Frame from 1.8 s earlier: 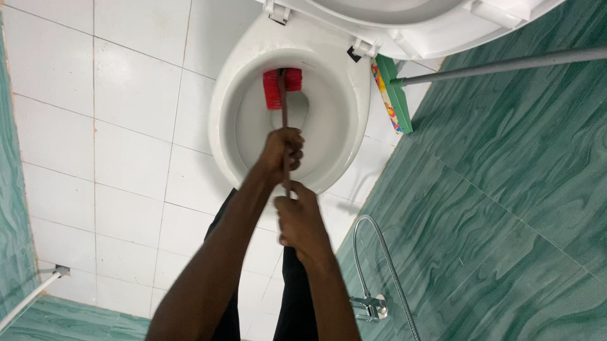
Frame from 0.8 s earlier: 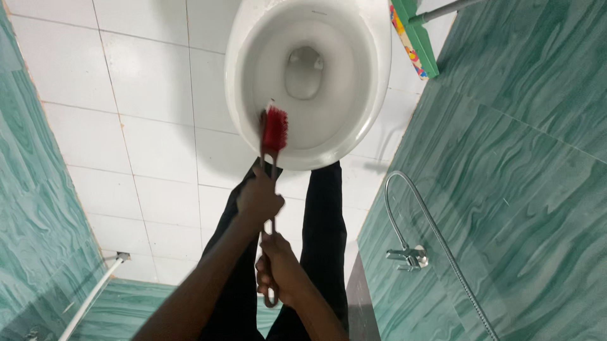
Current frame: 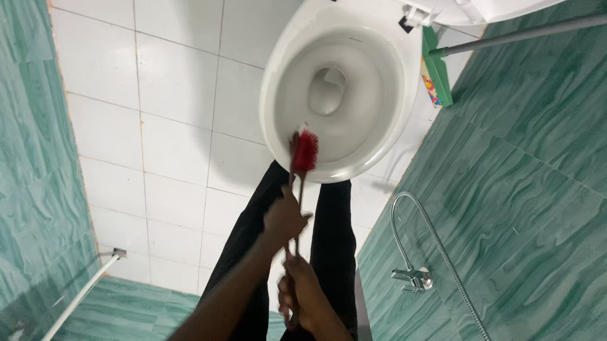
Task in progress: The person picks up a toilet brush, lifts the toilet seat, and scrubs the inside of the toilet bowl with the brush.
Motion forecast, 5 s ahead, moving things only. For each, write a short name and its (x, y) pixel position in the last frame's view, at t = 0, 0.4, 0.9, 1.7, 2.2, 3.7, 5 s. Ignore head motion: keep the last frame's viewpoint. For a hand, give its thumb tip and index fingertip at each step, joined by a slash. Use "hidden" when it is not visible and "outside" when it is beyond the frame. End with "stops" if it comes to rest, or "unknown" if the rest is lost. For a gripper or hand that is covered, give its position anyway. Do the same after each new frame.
red-bristled toilet brush with brown handle: (296, 201) (280, 176) (267, 164) (290, 162) (310, 202) (403, 144) (302, 198)
left hand: (311, 215)/(287, 193) (288, 191)/(274, 166) (269, 181)/(261, 157) (287, 177)/(277, 150) (318, 205)/(299, 189) (404, 137)/(400, 137) (308, 199)/(296, 196)
right hand: (290, 254)/(281, 264) (269, 222)/(254, 237) (249, 216)/(230, 228) (277, 210)/(260, 220) (296, 260)/(296, 259) (407, 208)/(410, 179) (274, 246)/(280, 237)

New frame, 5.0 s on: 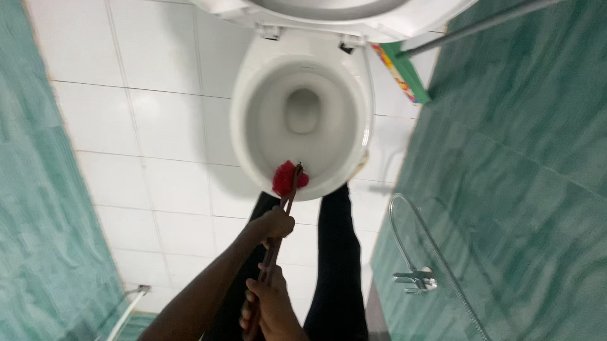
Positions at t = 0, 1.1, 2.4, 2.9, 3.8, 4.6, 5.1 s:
red-bristled toilet brush with brown handle: (281, 225) (280, 152) (368, 179) (315, 142) (298, 231) (345, 154) (288, 150)
left hand: (290, 224)/(281, 222) (286, 124)/(293, 124) (370, 169)/(369, 171) (312, 118)/(326, 111) (309, 222)/(298, 210) (341, 132)/(365, 131) (301, 139)/(294, 134)
right hand: (250, 279)/(261, 267) (267, 192)/(274, 176) (382, 223)/(373, 218) (317, 193)/(327, 162) (294, 293)/(309, 257) (351, 204)/(347, 200) (290, 220)/(295, 195)

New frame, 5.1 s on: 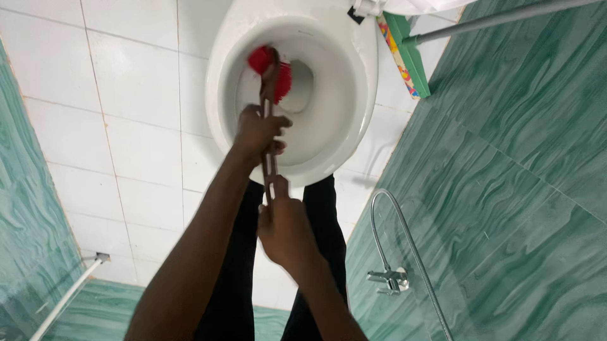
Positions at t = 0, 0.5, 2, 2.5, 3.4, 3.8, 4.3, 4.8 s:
red-bristled toilet brush with brown handle: (268, 128) (256, 183) (309, 208) (227, 186) (226, 184) (243, 123) (278, 222) (330, 135)
left hand: (285, 117)/(277, 111) (269, 171)/(263, 173) (313, 189)/(325, 187) (239, 178)/(238, 179) (231, 203)/(213, 172) (240, 150)/(228, 126) (289, 241)/(283, 240) (346, 138)/(342, 143)
right hand: (262, 208)/(271, 180) (249, 230)/(258, 217) (296, 264)/(310, 241) (223, 226)/(203, 248) (213, 235)/(204, 255) (219, 178)/(213, 197) (259, 283)/(261, 273) (327, 198)/(325, 185)

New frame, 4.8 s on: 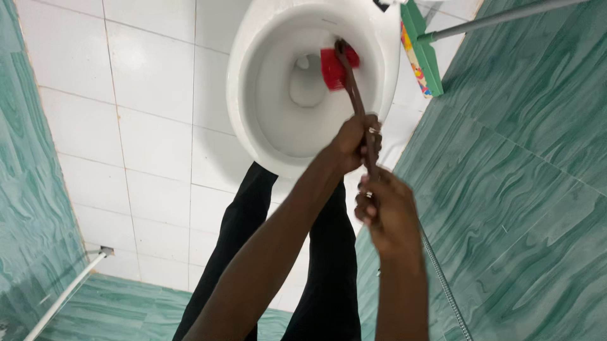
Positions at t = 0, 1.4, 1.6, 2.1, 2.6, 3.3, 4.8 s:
red-bristled toilet brush with brown handle: (362, 123) (336, 162) (304, 200) (261, 155) (306, 202) (269, 180) (267, 133)
left hand: (376, 127)/(372, 133) (350, 171)/(342, 181) (324, 210)/(304, 206) (266, 179)/(250, 162) (313, 225)/(293, 203) (267, 200)/(260, 182) (271, 159)/(259, 138)
right hand: (363, 186)/(358, 173) (333, 209)/(339, 203) (303, 246)/(304, 244) (256, 215)/(247, 232) (308, 258)/(298, 275) (260, 234)/(245, 249) (254, 187)/(250, 203)

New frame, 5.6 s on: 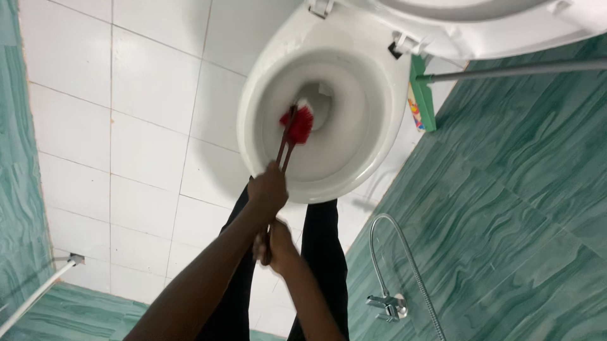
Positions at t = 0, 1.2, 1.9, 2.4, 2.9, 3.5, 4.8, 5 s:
red-bristled toilet brush with brown handle: (282, 166) (293, 174) (283, 174) (317, 176) (322, 222) (329, 179) (348, 201) (338, 169)
left hand: (283, 188)/(271, 171) (297, 195)/(283, 175) (288, 199)/(273, 184) (330, 187)/(311, 183) (333, 247)/(313, 227) (350, 196)/(323, 186) (375, 205)/(344, 207) (363, 172)/(337, 176)
right hand: (269, 217)/(260, 229) (290, 219)/(284, 234) (273, 222)/(266, 232) (316, 218)/(312, 218) (319, 283)/(317, 281) (327, 229)/(338, 215) (360, 267)/(372, 231) (349, 227)/(358, 197)

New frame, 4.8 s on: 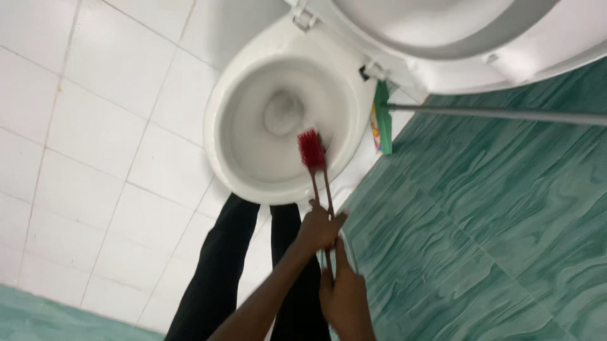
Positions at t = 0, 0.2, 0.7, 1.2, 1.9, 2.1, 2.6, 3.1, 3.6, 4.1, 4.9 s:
red-bristled toilet brush with brown handle: (323, 201) (320, 168) (326, 195) (321, 136) (332, 144) (319, 130) (307, 172) (295, 143) (292, 126) (269, 145) (273, 123)
left hand: (347, 210)/(316, 206) (342, 177)/(315, 175) (346, 213)/(317, 201) (343, 157)/(319, 155) (356, 164)/(328, 163) (343, 141)/(320, 148) (330, 195)/(301, 190) (320, 173)/(293, 154) (298, 147)/(290, 143) (277, 172)/(262, 150) (266, 148)/(261, 126)
right hand: (324, 265)/(341, 234) (320, 226)/(334, 198) (318, 260)/(336, 230) (327, 192)/(333, 166) (341, 209)/(350, 174) (328, 177)/(331, 150) (312, 239)/(326, 209) (295, 184)/(290, 182) (287, 162)/(284, 166) (255, 200)/(261, 189) (225, 179)/(232, 163)

